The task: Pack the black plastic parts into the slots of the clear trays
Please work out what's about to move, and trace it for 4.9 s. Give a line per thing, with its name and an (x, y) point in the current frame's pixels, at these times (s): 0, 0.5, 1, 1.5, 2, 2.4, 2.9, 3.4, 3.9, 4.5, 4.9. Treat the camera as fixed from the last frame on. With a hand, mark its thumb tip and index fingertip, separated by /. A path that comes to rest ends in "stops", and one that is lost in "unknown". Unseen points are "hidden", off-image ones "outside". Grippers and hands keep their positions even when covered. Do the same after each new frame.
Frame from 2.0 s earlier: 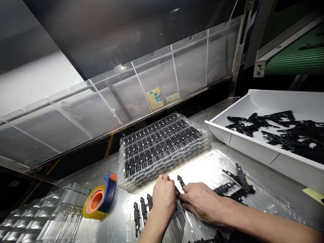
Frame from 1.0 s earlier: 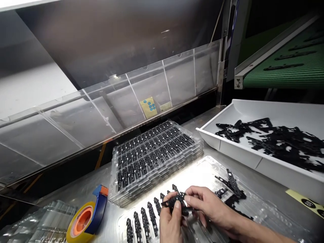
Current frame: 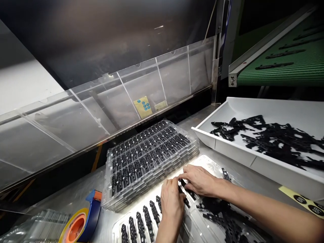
black plastic part: (184, 198) (184, 191) stops
black plastic part: hidden hidden (189, 185) (193, 184) (197, 189) (196, 181) stops
black plastic part: hidden (214, 193) (205, 177) (200, 176) (198, 178) hidden hidden hidden hidden (202, 181) (202, 181)
black plastic part: hidden hidden hidden hidden hidden hidden (216, 187) (205, 175) (211, 178) (208, 176) (208, 176)
black plastic part: hidden hidden hidden hidden hidden (224, 185) (220, 165) (208, 168) (212, 171) stops
black plastic part: hidden hidden hidden hidden hidden hidden hidden hidden hidden (232, 217) outside
left hand: (179, 197)/(181, 180) (200, 210)/(207, 210) (190, 194)/(192, 189) (205, 193)/(203, 191) (195, 189)/(196, 185) (219, 204)/(223, 206) (210, 191)/(217, 196) (219, 184)/(223, 186) (213, 179)/(211, 175) outside outside
right hand: (187, 185)/(181, 180) (220, 195)/(216, 196) (213, 180)/(213, 182) (210, 184)/(204, 182) (209, 186)/(201, 183) (237, 187)/(229, 182) (232, 164)/(225, 168) (218, 175)/(211, 173) (219, 173)/(210, 172) (253, 233)/(246, 228) outside

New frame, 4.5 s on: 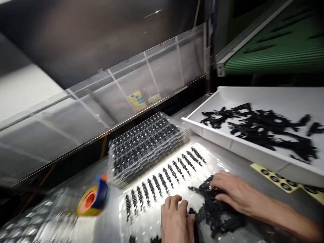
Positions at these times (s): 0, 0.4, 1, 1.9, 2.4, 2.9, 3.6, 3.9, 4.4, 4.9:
black plastic part: (205, 186) (190, 202) outside (135, 239) stops
black plastic part: hidden hidden hidden hidden outside outside outside (144, 231) outside (144, 228)
black plastic part: hidden hidden hidden hidden (163, 242) (152, 235) (155, 234) (156, 231) (146, 238) (152, 223)
left hand: (185, 217)/(189, 207) outside outside outside outside outside outside outside outside outside
right hand: (218, 195)/(215, 192) (189, 217)/(186, 208) (126, 229)/(131, 220) outside/(150, 242) outside (154, 231)/(150, 233) (151, 223)/(144, 225) (150, 225)/(147, 222) (145, 242)/(146, 240) (168, 239)/(168, 231)

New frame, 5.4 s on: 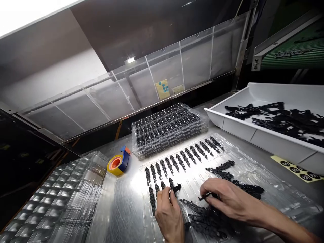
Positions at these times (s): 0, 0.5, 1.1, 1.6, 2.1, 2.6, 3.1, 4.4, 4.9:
black plastic part: (175, 190) (176, 182) (171, 182) (169, 181) (175, 179) stops
black plastic part: (205, 196) (199, 180) (188, 177) (185, 185) (182, 177) stops
black plastic part: hidden hidden hidden hidden (186, 196) (194, 182) (189, 178) (188, 175) (188, 175)
black plastic part: hidden hidden hidden hidden hidden hidden hidden (219, 167) (230, 170)
left hand: (170, 193)/(171, 190) (172, 186)/(174, 187) (169, 187)/(169, 181) (168, 186)/(170, 186) (175, 183)/(176, 178) (173, 180)/(175, 174) (160, 191)/(162, 186) (212, 189)/(221, 192) (199, 188)/(197, 190)
right hand: (208, 196)/(205, 198) (200, 178)/(196, 173) (188, 170)/(185, 171) (181, 177)/(179, 176) (189, 199)/(187, 196) (203, 174)/(200, 185) (185, 173)/(182, 173) (230, 173)/(224, 169) (230, 157)/(226, 159)

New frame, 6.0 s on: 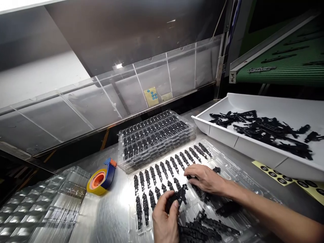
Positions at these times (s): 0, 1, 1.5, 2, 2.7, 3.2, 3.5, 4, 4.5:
black plastic part: (194, 186) (192, 187) (187, 187) hidden hidden hidden hidden hidden (189, 187)
black plastic part: (177, 198) (170, 199) (166, 200) (197, 182) hidden hidden hidden hidden hidden
black plastic part: hidden hidden hidden hidden hidden (202, 165) (199, 174) (200, 179) (202, 181)
black plastic part: hidden hidden hidden (216, 180) (224, 175) (225, 175) (214, 176) stops
left hand: (177, 198)/(174, 194) (186, 207)/(190, 203) (164, 203)/(159, 194) (193, 170)/(192, 164) (204, 176)/(207, 178) (201, 174)/(203, 169) (201, 180)/(197, 170) (200, 184)/(197, 174) (212, 194)/(209, 182)
right hand: (189, 181)/(184, 177) (186, 180)/(185, 178) (186, 178)/(186, 177) (221, 178)/(227, 186) (239, 160)/(235, 163) (230, 170)/(226, 168) (213, 171)/(206, 165) (226, 197)/(228, 200) (248, 185)/(252, 191)

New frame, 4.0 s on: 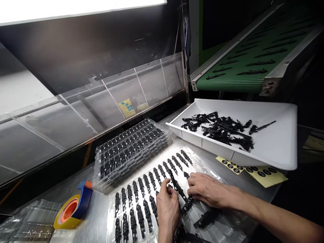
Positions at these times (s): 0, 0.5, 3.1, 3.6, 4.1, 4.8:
black plastic part: hidden (200, 186) (199, 170) (194, 166) stops
left hand: (173, 190)/(171, 180) (183, 198)/(182, 185) unknown
right hand: (194, 197)/(196, 200) (205, 183)/(209, 188) (194, 164)/(194, 165) (196, 169)/(193, 165) (159, 242)/(156, 236) outside

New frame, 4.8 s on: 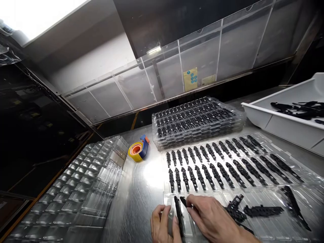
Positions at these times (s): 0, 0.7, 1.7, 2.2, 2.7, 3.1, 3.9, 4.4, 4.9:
black plastic part: (185, 202) (194, 214) stops
black plastic part: hidden (221, 208) (222, 215) (211, 218) (211, 218) (211, 218) (211, 218) hidden hidden
black plastic part: hidden hidden hidden (200, 217) (204, 217) (206, 217) (212, 201) (219, 207) (225, 212)
black plastic part: hidden hidden hidden hidden (244, 211) (244, 207) (251, 208) (232, 212) (234, 213)
left hand: (172, 217)/(171, 208) (178, 215)/(178, 206) unknown
right hand: (190, 207)/(189, 210) (223, 210)/(216, 207) (223, 200)/(220, 208) (229, 208)/(221, 206) (262, 213)/(253, 206) (285, 204)/(271, 195) (265, 215)/(252, 205) (241, 212)/(240, 218) (294, 197)/(303, 200)

